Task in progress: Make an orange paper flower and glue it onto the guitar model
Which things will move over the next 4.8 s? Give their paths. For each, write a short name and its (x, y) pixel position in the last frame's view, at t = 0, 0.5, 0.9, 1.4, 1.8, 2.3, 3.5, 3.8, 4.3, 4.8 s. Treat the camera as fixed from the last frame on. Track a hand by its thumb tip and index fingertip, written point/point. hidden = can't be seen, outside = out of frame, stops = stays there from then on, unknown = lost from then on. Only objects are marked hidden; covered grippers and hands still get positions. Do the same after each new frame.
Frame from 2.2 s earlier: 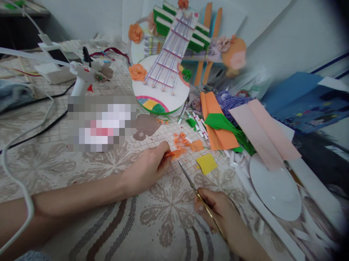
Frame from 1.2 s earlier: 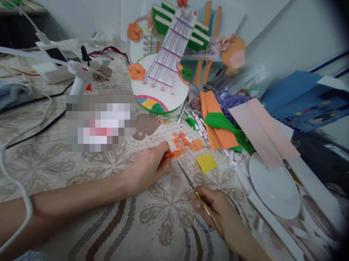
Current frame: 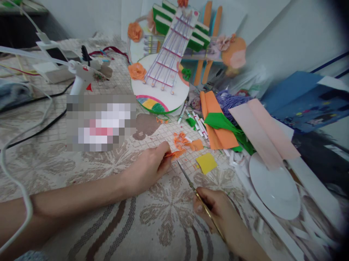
right hand: (189, 202)/(203, 214) (190, 200)/(203, 215) (190, 199)/(203, 213) (189, 199)/(203, 214) (189, 200)/(203, 215) (189, 199)/(204, 215) (190, 203)/(204, 216) (190, 200)/(203, 214) (191, 201)/(206, 215) (193, 202)/(210, 217)

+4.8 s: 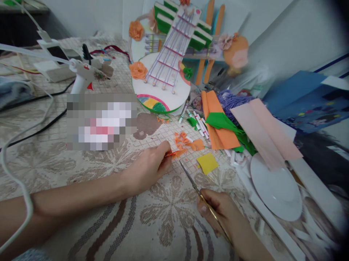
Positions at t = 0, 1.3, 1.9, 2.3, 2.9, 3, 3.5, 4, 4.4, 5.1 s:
gold-handled scissors: (200, 194) (199, 194) (198, 194) (198, 194) (199, 195) (198, 195) (198, 194) (199, 194) (199, 193) (208, 169)
orange paper flower: (176, 154) (176, 154) (176, 154) (176, 154) (176, 153) (176, 153) (176, 153) (176, 153) (176, 153) (186, 173)
left hand: (168, 159)/(167, 161) (169, 158)/(167, 161) (169, 159)/(167, 162) (169, 159)/(168, 162) (168, 158)/(167, 161) (169, 159)/(167, 161) (169, 158)/(167, 161) (168, 158)/(167, 161) (169, 158)/(167, 161) (186, 186)/(184, 183)
right hand: (194, 202)/(211, 218) (192, 200)/(207, 216) (191, 201)/(205, 217) (191, 201)/(205, 215) (193, 206)/(206, 216) (192, 205)/(205, 216) (193, 206)/(206, 217) (193, 203)/(206, 216) (193, 200)/(207, 216) (193, 175)/(196, 182)

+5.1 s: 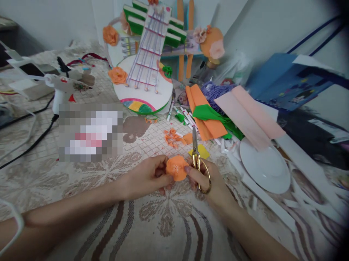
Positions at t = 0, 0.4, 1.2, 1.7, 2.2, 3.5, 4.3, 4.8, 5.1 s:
gold-handled scissors: (197, 160) (195, 162) (195, 162) (199, 177) (197, 171) (186, 190) stops
orange paper flower: (177, 167) (175, 170) (177, 170) (175, 165) (173, 164) (165, 146) stops
left hand: (177, 179)/(175, 177) (177, 176)/(172, 176) (179, 173)/(175, 175) (175, 170)/(173, 172) (173, 170)/(172, 170) (160, 151)/(160, 155) stops
right hand: (184, 168)/(188, 174) (183, 171)/(187, 176) (184, 169)/(187, 175) (184, 179)/(180, 175) (184, 175)/(180, 172) (186, 194)/(188, 212) (181, 191)/(186, 207) stops

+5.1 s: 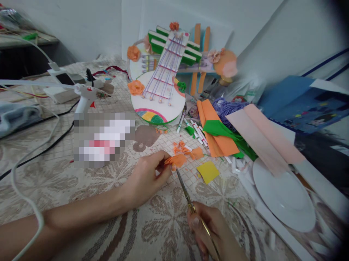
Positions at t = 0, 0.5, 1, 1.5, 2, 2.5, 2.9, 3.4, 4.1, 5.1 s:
gold-handled scissors: (194, 210) (194, 210) (194, 210) (194, 210) (194, 210) (194, 210) (194, 210) (193, 209) (213, 190) (206, 179)
orange paper flower: (177, 161) (177, 161) (177, 160) (177, 161) (177, 161) (177, 161) (177, 161) (177, 161) (179, 169) (187, 186)
left hand: (169, 166)/(170, 169) (169, 166)/(170, 169) (170, 165)/(170, 169) (169, 167)/(170, 170) (170, 166)/(170, 170) (169, 166)/(170, 170) (169, 166)/(170, 169) (169, 166)/(170, 170) (179, 173)/(177, 175) (189, 184)/(184, 190)
right hand: (191, 214)/(192, 234) (190, 213)/(192, 234) (190, 214)/(192, 234) (191, 213)/(193, 235) (191, 211)/(194, 233) (192, 212)/(194, 234) (189, 213)/(194, 235) (192, 211)/(192, 232) (203, 192)/(196, 198) (193, 188)/(195, 194)

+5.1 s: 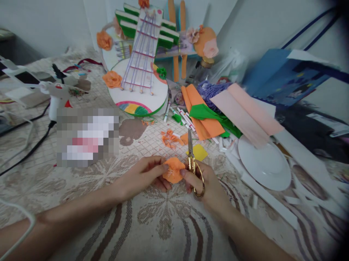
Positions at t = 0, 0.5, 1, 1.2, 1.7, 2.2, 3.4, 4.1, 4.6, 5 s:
gold-handled scissors: (192, 161) (192, 160) (190, 162) (190, 161) (190, 161) (191, 160) (191, 161) (199, 172) (203, 196) (200, 200)
orange paper flower: (174, 170) (175, 170) (175, 172) (175, 173) (176, 172) (175, 169) (174, 175) (170, 167) (168, 165) (166, 164)
left hand: (174, 167)/(172, 174) (173, 168)/(169, 176) (176, 173)/(172, 177) (176, 170)/(172, 178) (175, 168)/(174, 179) (174, 172)/(168, 178) (176, 178)/(171, 182) (165, 168)/(162, 172) (159, 166)/(160, 171) (158, 165)/(161, 170)
right hand: (180, 171)/(183, 175) (181, 171)/(187, 177) (179, 172)/(181, 176) (179, 172)/(182, 177) (180, 172)/(183, 177) (180, 171)/(188, 180) (180, 169)/(183, 174) (200, 175)/(194, 186) (203, 206)/(214, 216) (193, 207)/(208, 217)

